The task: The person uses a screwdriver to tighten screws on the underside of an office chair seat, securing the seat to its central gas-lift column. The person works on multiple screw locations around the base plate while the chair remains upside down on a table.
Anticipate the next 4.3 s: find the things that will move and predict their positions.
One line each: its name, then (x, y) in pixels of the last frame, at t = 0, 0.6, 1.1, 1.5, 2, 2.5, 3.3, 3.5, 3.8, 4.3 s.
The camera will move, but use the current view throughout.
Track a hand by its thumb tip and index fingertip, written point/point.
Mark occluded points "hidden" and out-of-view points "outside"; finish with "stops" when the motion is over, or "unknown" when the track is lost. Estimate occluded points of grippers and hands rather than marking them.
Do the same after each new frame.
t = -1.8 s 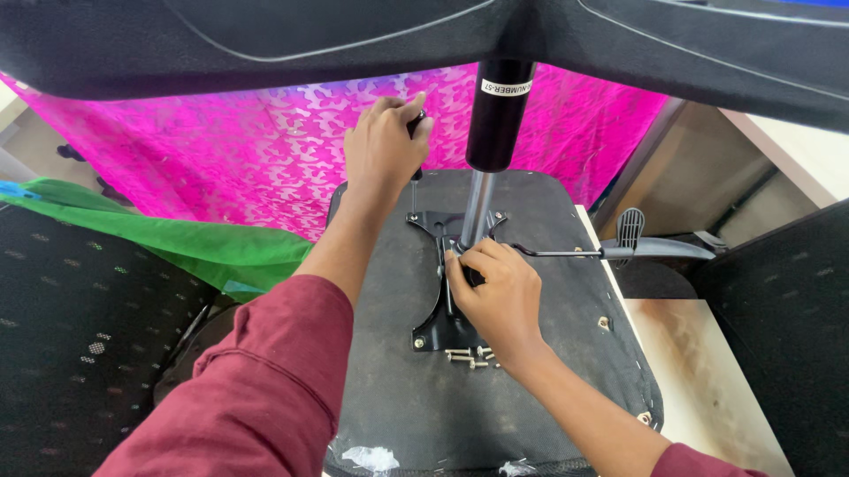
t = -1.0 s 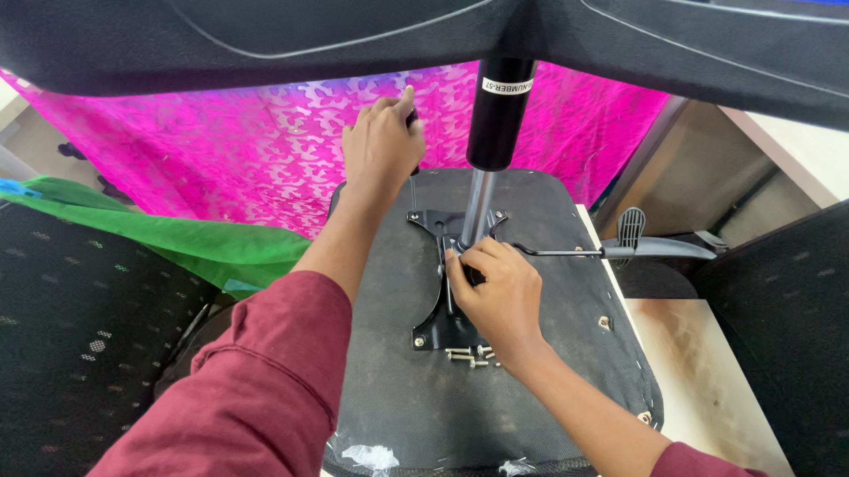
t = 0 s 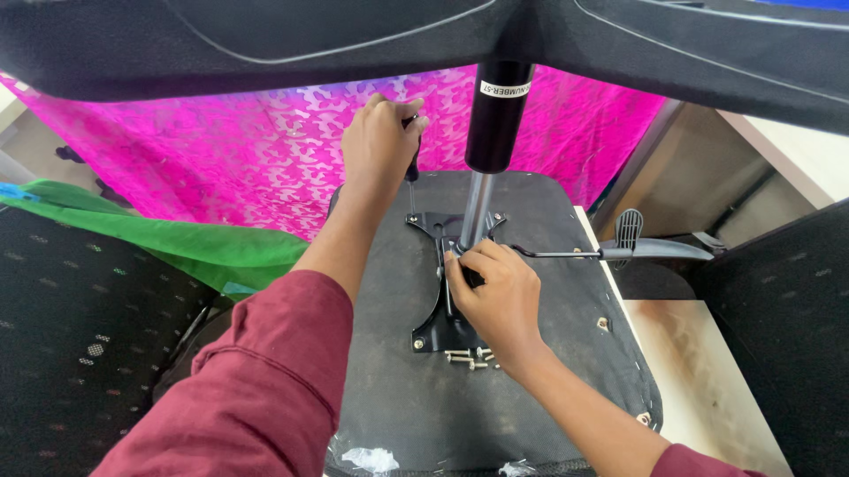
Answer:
black-handled screwdriver: (413, 164) (418, 161) (416, 162) (411, 161) (455, 225) (559, 270) (588, 294) (596, 293) (623, 298) (724, 320)
silver screw: hidden hidden hidden hidden hidden hidden hidden hidden (547, 375) (635, 407)
left hand: (421, 120)/(415, 104) (419, 125)/(420, 100) (421, 123)/(424, 103) (406, 121)/(413, 99) (470, 232)/(455, 206) (488, 322)/(469, 307) (481, 380)/(472, 370) (486, 372)/(474, 366) (558, 389)/(549, 377) (635, 425)/(633, 410)
right hand: (447, 257)/(461, 271) (447, 257)/(461, 271) (447, 257)/(461, 272) (445, 259)/(457, 266) (453, 287)/(481, 201) (531, 266)/(566, 218) (569, 284)/(594, 242) (578, 282)/(604, 244) (605, 280)/(635, 245) (719, 295)/(788, 244)

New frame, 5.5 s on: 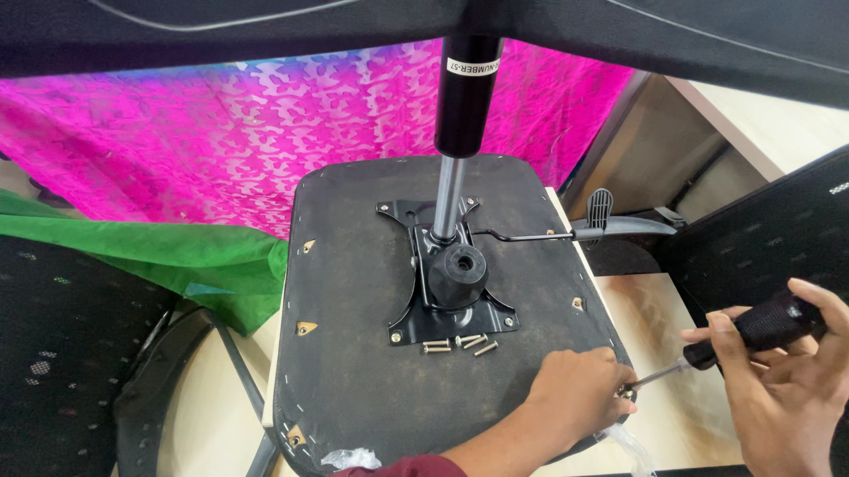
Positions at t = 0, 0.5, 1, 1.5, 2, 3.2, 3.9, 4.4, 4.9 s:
black-handled screwdriver: (716, 348) (714, 349) (702, 358) (706, 365) (707, 369) (708, 356) (701, 359) (706, 350) (708, 351)
left hand: (635, 412)/(630, 390) (635, 403)/(630, 392) (627, 400)/(631, 391) (631, 405)/(631, 393) (629, 404)/(629, 393) (630, 400)/(631, 390) (734, 380)/(690, 335) (733, 375)/(689, 329) (721, 387)/(701, 311)
right hand: (722, 323)/(787, 280) (794, 333)/(795, 289) (759, 327)/(760, 295) (762, 328)/(774, 301) (752, 324)/(758, 306) (765, 317)/(760, 279) (738, 326)/(751, 302) (745, 317)/(754, 296) (744, 326)/(760, 302)

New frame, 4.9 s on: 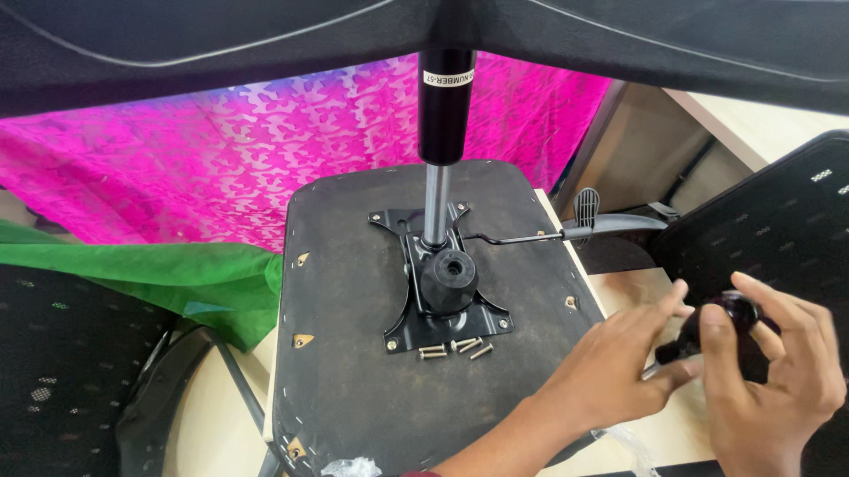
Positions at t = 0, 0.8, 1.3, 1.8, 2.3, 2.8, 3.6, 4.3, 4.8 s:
black-handled screwdriver: (687, 342) (679, 354) (674, 348) (670, 342) (669, 354) (671, 354) (672, 351) (671, 356) (677, 347)
left hand: (700, 376)/(678, 303) (697, 379)/(673, 318) (690, 373)/(668, 339) (684, 375)/(667, 324) (682, 387)/(659, 334) (685, 378)/(661, 349) (689, 379)/(661, 353) (685, 381)/(661, 345) (686, 380)/(674, 346)
right hand: (719, 316)/(733, 291) (696, 311)/(721, 286) (704, 317)/(708, 291) (714, 320)/(709, 288) (695, 315)/(698, 293) (690, 325)/(708, 297) (694, 317)/(705, 292) (691, 325)/(708, 302) (715, 320)/(707, 298)

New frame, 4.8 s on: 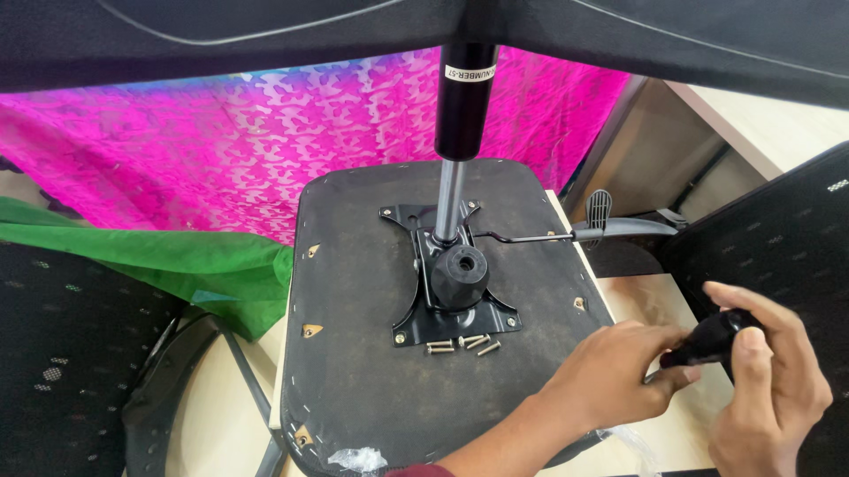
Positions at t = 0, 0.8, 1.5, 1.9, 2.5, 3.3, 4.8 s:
black-handled screwdriver: (692, 348) (697, 351) (694, 356) (692, 349) (690, 351) (696, 360) (694, 368)
left hand: (700, 381)/(688, 347) (698, 379)/(688, 348) (705, 384)/(693, 352) (695, 383)/(686, 353) (702, 389)/(667, 351) (618, 425)/(619, 365) (619, 423)/(620, 364)
right hand: (734, 323)/(726, 300) (742, 322)/(734, 296) (746, 323)/(731, 305) (770, 320)/(730, 294) (738, 323)/(725, 294) (729, 326)/(752, 296) (717, 322)/(745, 323)

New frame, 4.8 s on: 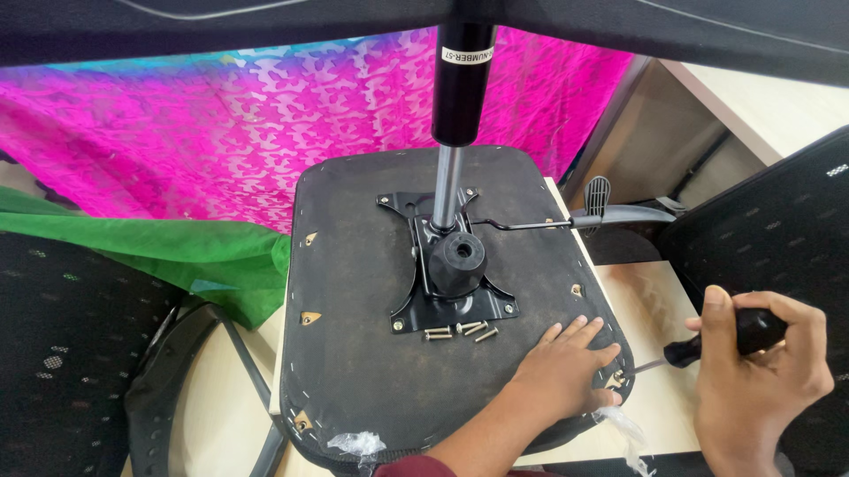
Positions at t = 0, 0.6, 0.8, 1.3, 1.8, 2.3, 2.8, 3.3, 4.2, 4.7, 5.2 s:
black-handled screwdriver: (691, 350) (703, 344) (703, 334) (694, 292) (693, 261) (671, 234) (662, 229) (660, 233) (641, 225) (629, 220) (632, 222)
silver screw: (486, 334) (531, 315) (546, 309) (584, 293) (580, 283) stops
left hand: (618, 407)/(618, 349) (502, 342)/(495, 328) (497, 348)/(493, 343) (589, 306)/(592, 293) (580, 282)/(578, 277) (585, 281)/(581, 279) (582, 284)/(576, 277) (582, 286)/(578, 281) (576, 286)/(577, 267) (581, 284)/(581, 278) (589, 285)/(582, 281)
right hand: (715, 303)/(742, 304) (768, 311)/(761, 293) (763, 295)/(770, 272) (740, 258)/(763, 236) (738, 226)/(755, 206) (709, 199)/(724, 179) (689, 194)/(700, 175) (682, 200)/(693, 181) (679, 193)/(669, 168) (662, 190)/(652, 148) (655, 187)/(642, 162)

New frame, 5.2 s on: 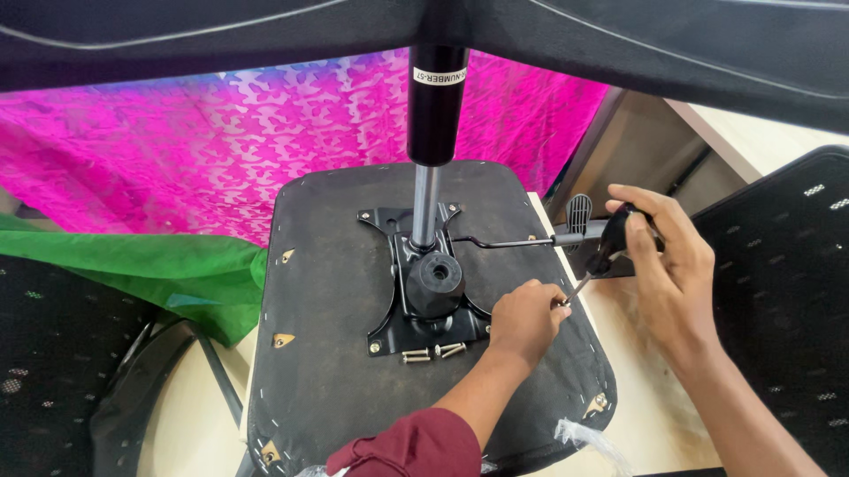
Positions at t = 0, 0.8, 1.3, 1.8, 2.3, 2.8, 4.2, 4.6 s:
black-handled screwdriver: (605, 253) (609, 255) (609, 253) (616, 249) (621, 243) (611, 250) stops
left hand: (569, 309)/(562, 304) (563, 309)/(564, 304) (566, 313)/(564, 301) (636, 265)/(609, 228) (628, 261)/(610, 235) (625, 272)/(609, 226) (612, 272)/(606, 226) (619, 271)/(606, 225)
right hand: (628, 219)/(615, 193) (639, 222)/(630, 193) (641, 226)/(634, 190) (629, 217)/(631, 195) (649, 215)/(638, 191) (639, 218)/(640, 187) stops

